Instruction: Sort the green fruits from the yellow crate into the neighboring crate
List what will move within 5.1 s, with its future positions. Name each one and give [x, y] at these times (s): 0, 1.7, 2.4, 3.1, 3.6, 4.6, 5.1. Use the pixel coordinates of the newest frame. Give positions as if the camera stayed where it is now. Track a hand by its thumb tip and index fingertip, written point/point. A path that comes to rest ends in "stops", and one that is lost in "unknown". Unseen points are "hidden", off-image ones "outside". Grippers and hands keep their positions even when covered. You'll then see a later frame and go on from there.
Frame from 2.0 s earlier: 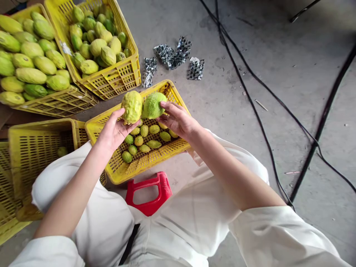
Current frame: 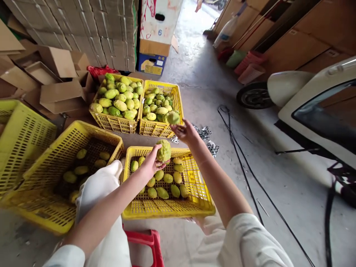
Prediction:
green citron: [174, 118] [160, 89] stops
green citron with a pale scar: hidden hidden [160, 162] [167, 163] [175, 158] [189, 169] [190, 164]
yellow citron: [177, 161] [177, 161] [177, 161] [176, 161] [174, 163] [199, 173] [208, 170]
left hand: [162, 145]/[164, 149] [28, 156]/[62, 148] [157, 169]/[161, 160] [169, 169]/[166, 159] [177, 163]/[170, 152] [195, 172]/[185, 162] [189, 161]/[182, 158]
right hand: [181, 117]/[176, 119] [160, 202]/[163, 196] [180, 185]/[179, 183] [179, 161]/[177, 157] [173, 166]/[177, 160] [204, 175]/[199, 171] [214, 175]/[211, 167]

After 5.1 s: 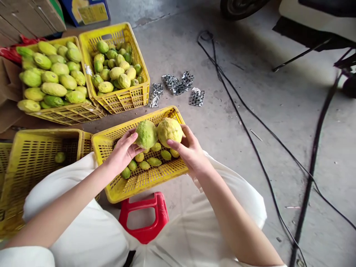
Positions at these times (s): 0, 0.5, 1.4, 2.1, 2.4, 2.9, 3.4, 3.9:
left hand: [139, 132]/[138, 131] [133, 129]/[139, 126] [138, 133]/[139, 127] [146, 140]/[144, 125] [137, 129]/[143, 128] [132, 123]/[143, 124] [138, 134]/[149, 127] [135, 125]/[144, 127]
right hand: [165, 140]/[170, 128] [164, 135]/[164, 120] [165, 132]/[164, 122] [160, 134]/[165, 120] [163, 133]/[164, 123] [166, 130]/[166, 117] [168, 129]/[167, 116] [175, 123]/[168, 117]

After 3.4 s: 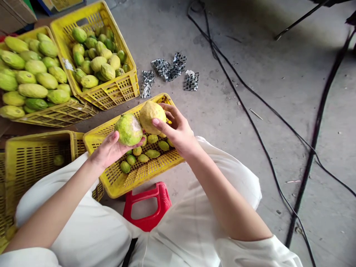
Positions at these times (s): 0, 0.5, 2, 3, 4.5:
green citron with a pale scar: [128, 130] [128, 129] [134, 131] [125, 128] [119, 122]
left hand: [118, 129]/[135, 120] [117, 120]/[131, 121] [132, 139]/[133, 132] [123, 132]/[125, 122] [113, 121]/[120, 115]
right hand: [148, 120]/[151, 106] [155, 112]/[153, 107] [156, 115]/[156, 109] [148, 122]/[152, 116] [151, 117]/[156, 111]

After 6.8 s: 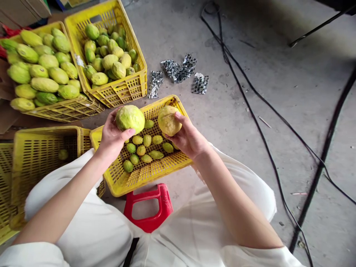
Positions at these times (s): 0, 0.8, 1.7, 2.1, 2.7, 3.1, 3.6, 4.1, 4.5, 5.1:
green citron with a pale scar: [130, 119] [133, 124] [133, 124] [135, 124] [133, 119] [137, 122] [133, 121] [134, 124] [130, 126] [130, 122]
yellow citron: [170, 120] [170, 120] [168, 120] [167, 118] [162, 117] [161, 121] [156, 123] [161, 119] [162, 120] [165, 119]
left hand: [134, 132]/[125, 111] [143, 137]/[128, 116] [146, 139]/[128, 115] [145, 138]/[127, 115] [135, 127]/[127, 114] [135, 129]/[131, 119] [129, 121]/[130, 119] [131, 121]/[131, 123] [128, 119]/[129, 121] [142, 129]/[120, 116]
right hand: [172, 111]/[167, 114] [172, 112]/[168, 117] [167, 120]/[167, 117] [170, 117]/[169, 110] [168, 118]/[167, 111] [165, 113]/[163, 117] [155, 125]/[157, 121] [165, 117]/[167, 118] [168, 113]/[167, 116] [169, 115]/[170, 114]

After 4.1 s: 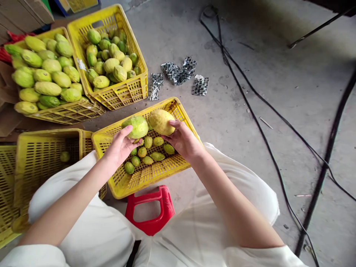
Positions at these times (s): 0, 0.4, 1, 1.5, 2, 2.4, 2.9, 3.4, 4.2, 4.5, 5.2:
yellow citron: [162, 122] [164, 123] [167, 122] [168, 122] [160, 125] [164, 124] [161, 121] [164, 121] [165, 119] [164, 121] [169, 119]
left hand: [133, 124]/[132, 126] [130, 123]/[131, 124] [144, 132]/[121, 119] [140, 135]/[131, 117] [123, 119]/[126, 115] [132, 125]/[136, 121] [134, 126]/[137, 122] [135, 129]/[138, 127] [134, 126]/[133, 119] [137, 129]/[131, 127] [142, 136]/[117, 110]
right hand: [167, 120]/[168, 121] [170, 116]/[168, 118] [170, 118]/[171, 117] [174, 116]/[174, 118] [166, 123]/[164, 119] [170, 112]/[163, 116] [165, 119]/[168, 119] [163, 125]/[165, 117] [167, 121]/[170, 115] [166, 121]/[166, 116] [171, 111]/[170, 114]

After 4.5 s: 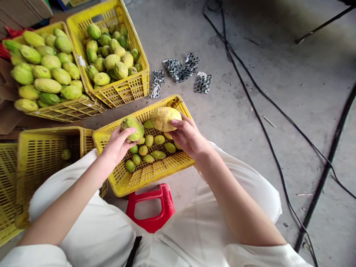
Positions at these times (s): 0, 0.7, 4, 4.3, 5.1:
green citron with a pale scar: [132, 128] [131, 120] hidden hidden hidden
yellow citron: [166, 119] [171, 117] [109, 26] stops
left hand: [138, 127]/[132, 125] [144, 134]/[118, 107] [117, 150]/[119, 144] [125, 148]/[123, 141] [124, 152]/[124, 142]
right hand: [169, 119]/[169, 114] [174, 108]/[172, 112] [153, 164]/[154, 159] [153, 165]/[152, 158] [153, 169]/[152, 162]

